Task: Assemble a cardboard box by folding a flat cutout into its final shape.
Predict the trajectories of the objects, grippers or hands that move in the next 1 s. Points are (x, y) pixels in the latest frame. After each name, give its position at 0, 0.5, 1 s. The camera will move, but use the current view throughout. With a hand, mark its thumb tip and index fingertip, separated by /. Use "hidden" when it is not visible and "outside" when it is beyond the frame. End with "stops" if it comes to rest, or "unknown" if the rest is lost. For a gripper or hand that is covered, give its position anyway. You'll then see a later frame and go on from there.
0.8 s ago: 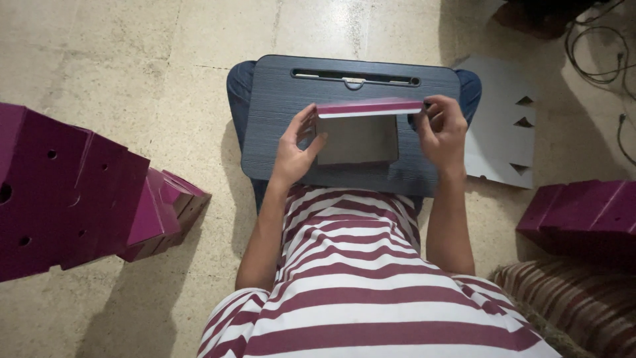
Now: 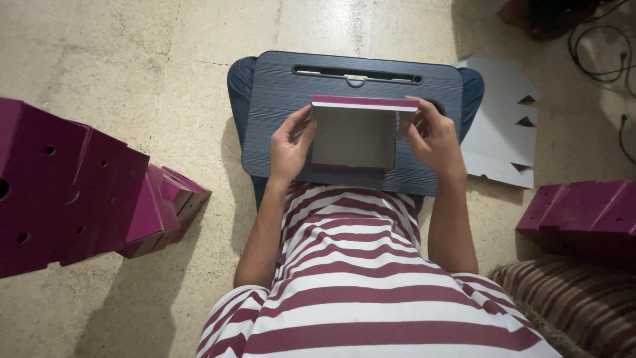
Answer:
left hand: (317, 123)/(312, 105) (318, 129)/(310, 106) (324, 153)/(316, 112)
right hand: (403, 123)/(406, 97) (400, 132)/(403, 103) (401, 151)/(401, 112)

